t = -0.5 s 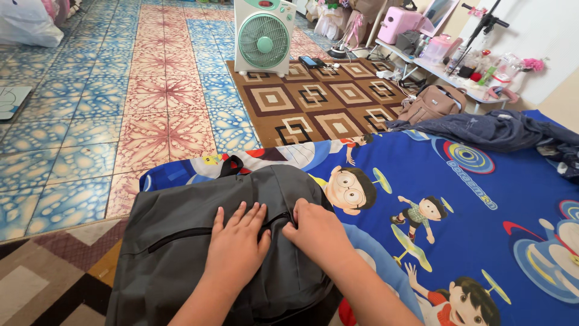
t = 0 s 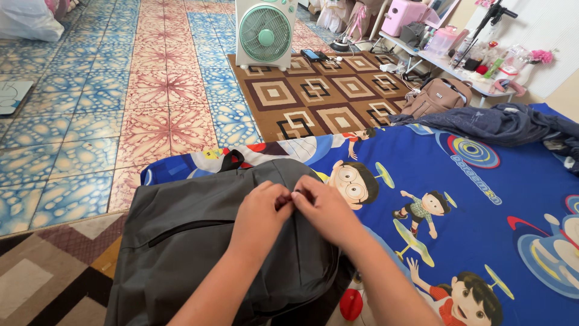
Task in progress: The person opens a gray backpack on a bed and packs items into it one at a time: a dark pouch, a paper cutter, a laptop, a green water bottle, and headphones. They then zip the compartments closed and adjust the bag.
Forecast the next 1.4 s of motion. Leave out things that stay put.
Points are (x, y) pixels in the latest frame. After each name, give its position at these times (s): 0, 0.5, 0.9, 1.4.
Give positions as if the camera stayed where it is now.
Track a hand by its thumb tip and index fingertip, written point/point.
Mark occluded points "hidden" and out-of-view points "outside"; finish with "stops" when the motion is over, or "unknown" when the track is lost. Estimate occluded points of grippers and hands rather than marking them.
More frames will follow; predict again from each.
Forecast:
left hand: (295, 204)/(289, 197) (276, 200)/(278, 200) (271, 204)/(265, 203) (166, 206)/(157, 192)
right hand: (296, 193)/(304, 199) (285, 214)/(309, 218) (290, 209)/(305, 218) (298, 202)/(315, 213)

